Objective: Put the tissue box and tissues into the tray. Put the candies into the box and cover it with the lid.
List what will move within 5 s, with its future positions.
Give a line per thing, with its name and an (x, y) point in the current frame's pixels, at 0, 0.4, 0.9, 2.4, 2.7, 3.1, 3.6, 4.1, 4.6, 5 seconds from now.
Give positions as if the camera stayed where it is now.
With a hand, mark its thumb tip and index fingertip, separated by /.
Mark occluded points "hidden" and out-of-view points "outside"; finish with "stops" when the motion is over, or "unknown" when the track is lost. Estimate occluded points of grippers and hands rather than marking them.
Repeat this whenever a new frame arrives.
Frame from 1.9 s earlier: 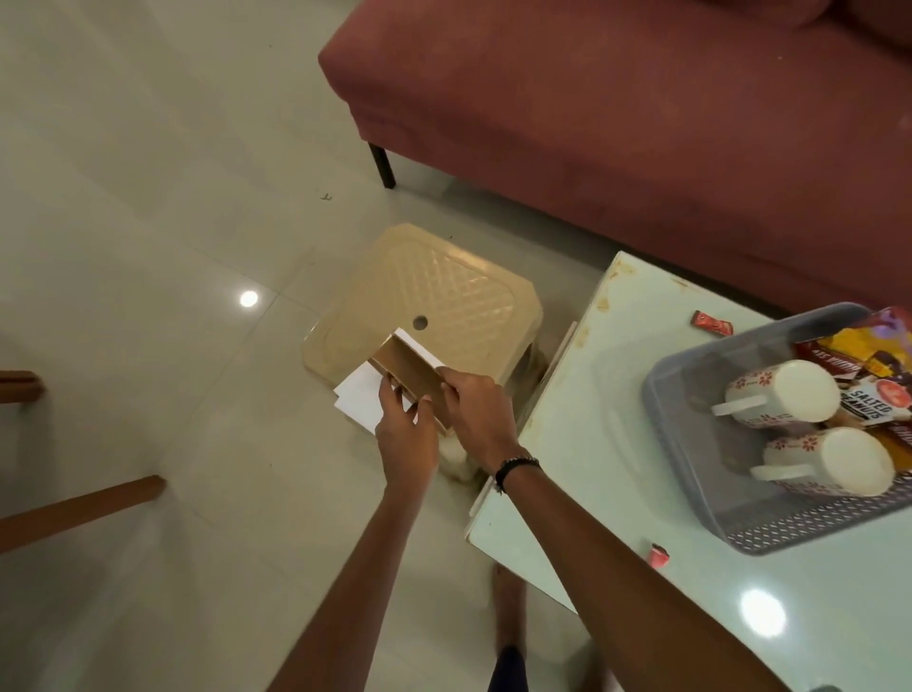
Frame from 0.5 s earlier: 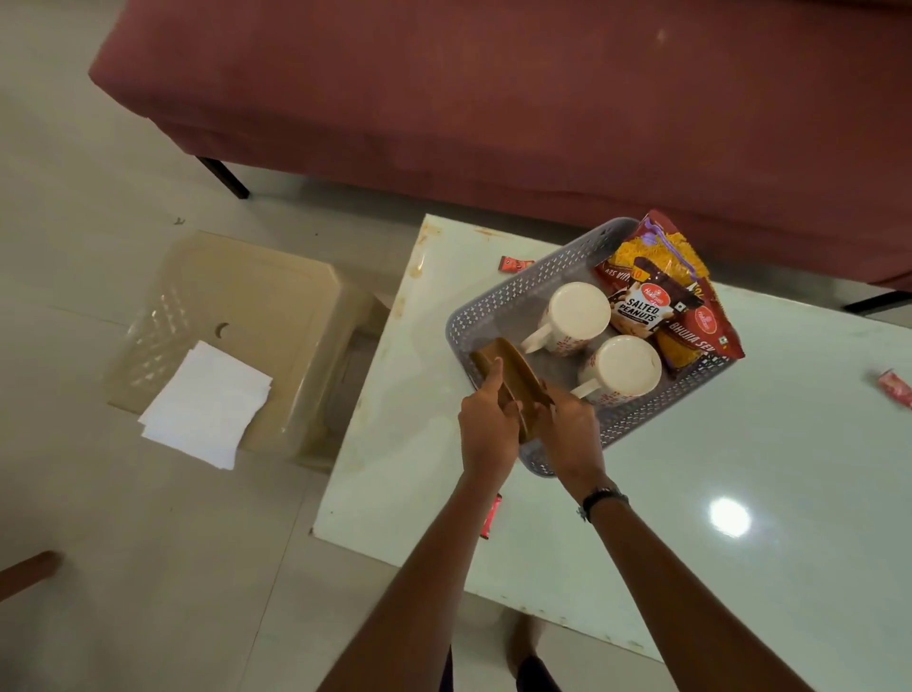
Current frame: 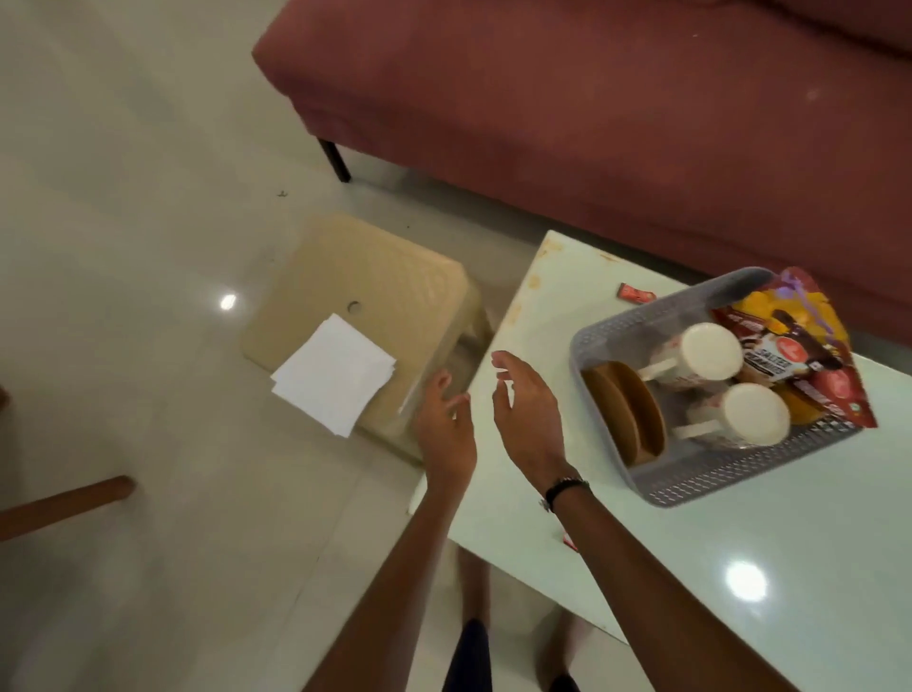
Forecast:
wooden tissue holder: (624, 412) (624, 412) (624, 412) hidden (605, 408) (727, 474) stops
stack of white tissues: (333, 374) (340, 371) (339, 374) (615, 377) (622, 397) (751, 466) stops
gray plastic tray: (712, 387) (712, 387) (712, 387) (712, 387) (712, 387) (712, 387) (698, 390) (799, 415) outside (845, 524)
left hand: (462, 393)/(445, 372) (332, 395)/(287, 402) (326, 382)/(317, 387) (639, 404)/(636, 396) (635, 406)/(636, 400) (623, 410)/(589, 399) (604, 415)/(609, 412) (672, 397)/(678, 395) (758, 453)/(783, 468) (710, 442)/(708, 443)
right hand: (504, 381)/(495, 352) (365, 359)/(378, 331) (351, 372)/(360, 358) (648, 413)/(651, 403) (667, 401)/(665, 391) (906, 331)/(887, 321) (833, 335)/(833, 343) outside outside outside

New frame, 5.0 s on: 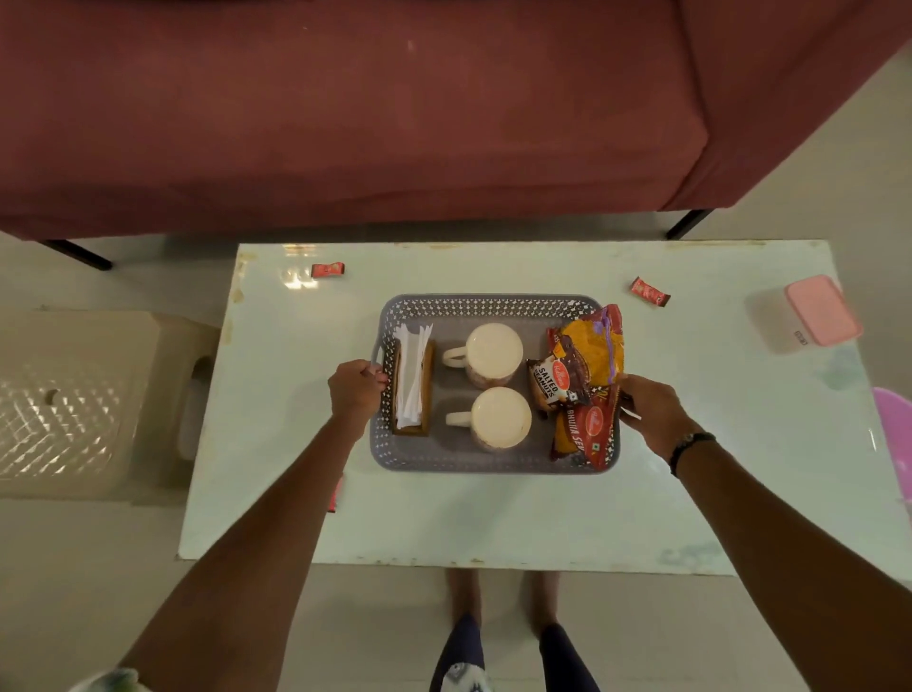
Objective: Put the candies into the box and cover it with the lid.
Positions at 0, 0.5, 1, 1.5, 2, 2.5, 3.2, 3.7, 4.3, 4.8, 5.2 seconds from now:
pink lid: (824, 310) (824, 310) (824, 310) (824, 310) (801, 303) (765, 372) (786, 386) (785, 382) (768, 348) stops
clear plastic box: (791, 320) (791, 320) (791, 320) (791, 320) (784, 313) (755, 390) (730, 394) (682, 389) stops
red wrapped candy: (718, 487) (718, 487) (718, 487) (718, 487) (718, 487) (718, 487) (718, 487) (718, 487) (718, 487) (714, 464) (689, 387)
left hand: (367, 371)/(378, 371) (385, 373)/(400, 374) (410, 347)/(402, 342) (677, 306)/(674, 298) (785, 341)/(788, 331) (760, 354)/(779, 363) (720, 363)/(734, 387) (708, 377)/(681, 373) (694, 398)/(666, 392) (714, 464)/(703, 450) (714, 414)/(706, 398)
right hand: (615, 382)/(606, 383) (626, 375)/(613, 376) (662, 359)/(658, 359) (789, 319)/(801, 304) (796, 328)/(841, 295) (778, 382)/(789, 354) (826, 395)/(775, 386) (808, 391)/(788, 379) (815, 373)/(821, 364) (730, 466)/(721, 463) (722, 331)/(719, 328)

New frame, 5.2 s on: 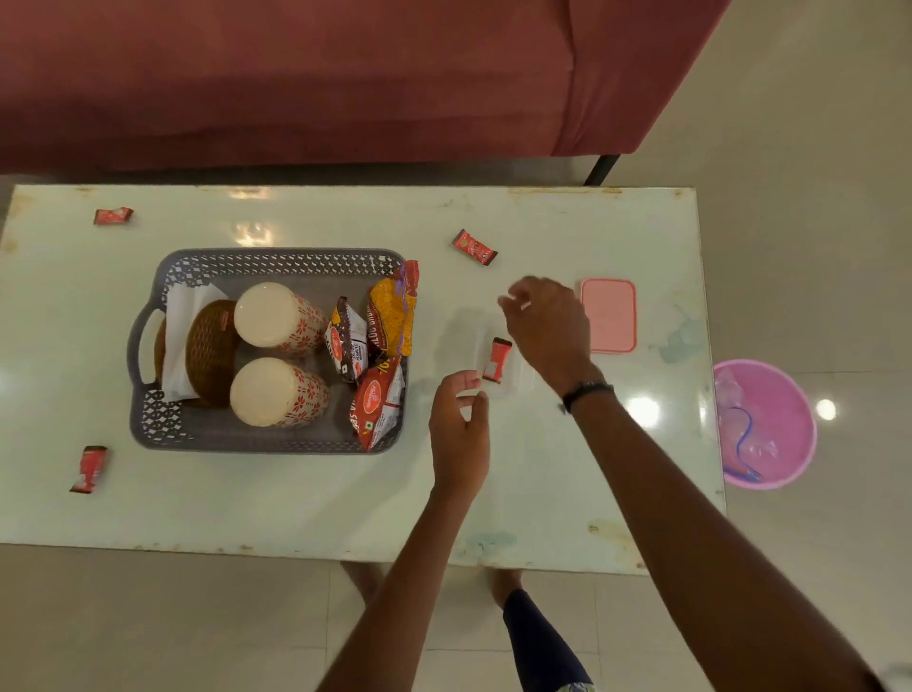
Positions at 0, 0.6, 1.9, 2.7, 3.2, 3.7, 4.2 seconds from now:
red wrapped candy: (475, 247) (495, 288) hidden hidden (513, 384) stops
red wrapped candy: (90, 468) (90, 468) (74, 404) (91, 373) (46, 383) (460, 378) (491, 347)
red wrapped candy: (113, 215) (113, 215) (113, 215) (99, 308) (86, 395) (480, 443) (506, 377)
left hand: (481, 392)/(480, 373) (475, 397)/(469, 371) (56, 408)/(70, 408) (71, 380)/(88, 369) (50, 384)/(82, 388) (463, 382)/(477, 376) (482, 366)/(473, 357)
right hand: (507, 294)/(514, 290) (503, 293)/(490, 291) (66, 361)/(39, 357) (134, 390)/(116, 358) (82, 396)/(73, 385) (477, 421)/(463, 407) (527, 352)/(526, 337)

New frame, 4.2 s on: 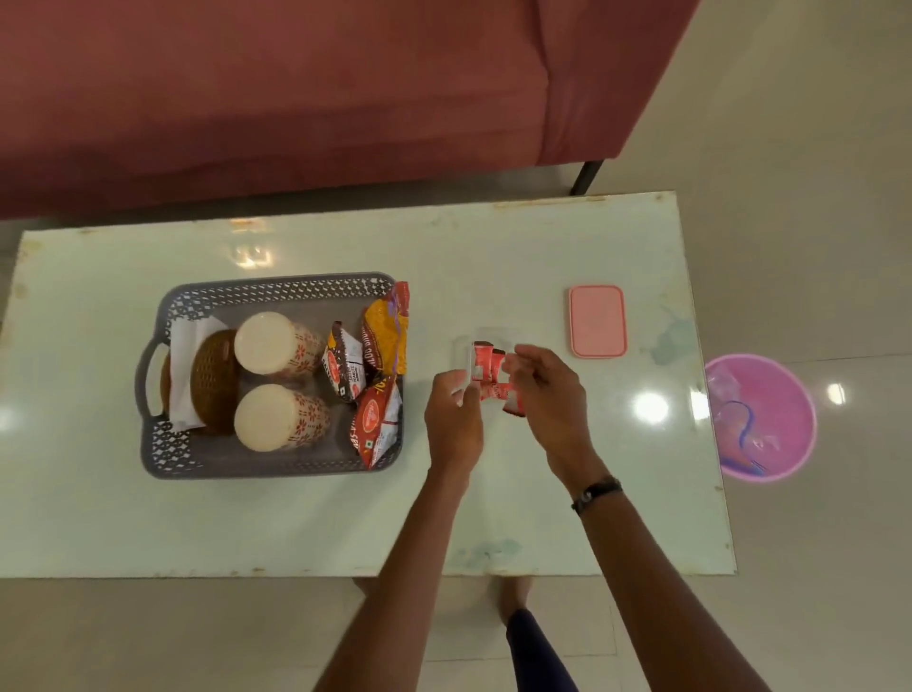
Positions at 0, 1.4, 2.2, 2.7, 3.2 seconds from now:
pink lid: (597, 321) (515, 352) (498, 360) (484, 356) (500, 359)
left hand: (474, 381)/(466, 371) (475, 381)/(470, 344) (474, 369)/(470, 343) (476, 354)/(472, 310) (474, 365)/(471, 319)
right hand: (516, 364)/(515, 350) (486, 373)/(490, 348) (487, 377)/(496, 347) (487, 367)/(498, 326) (503, 357)/(517, 319)

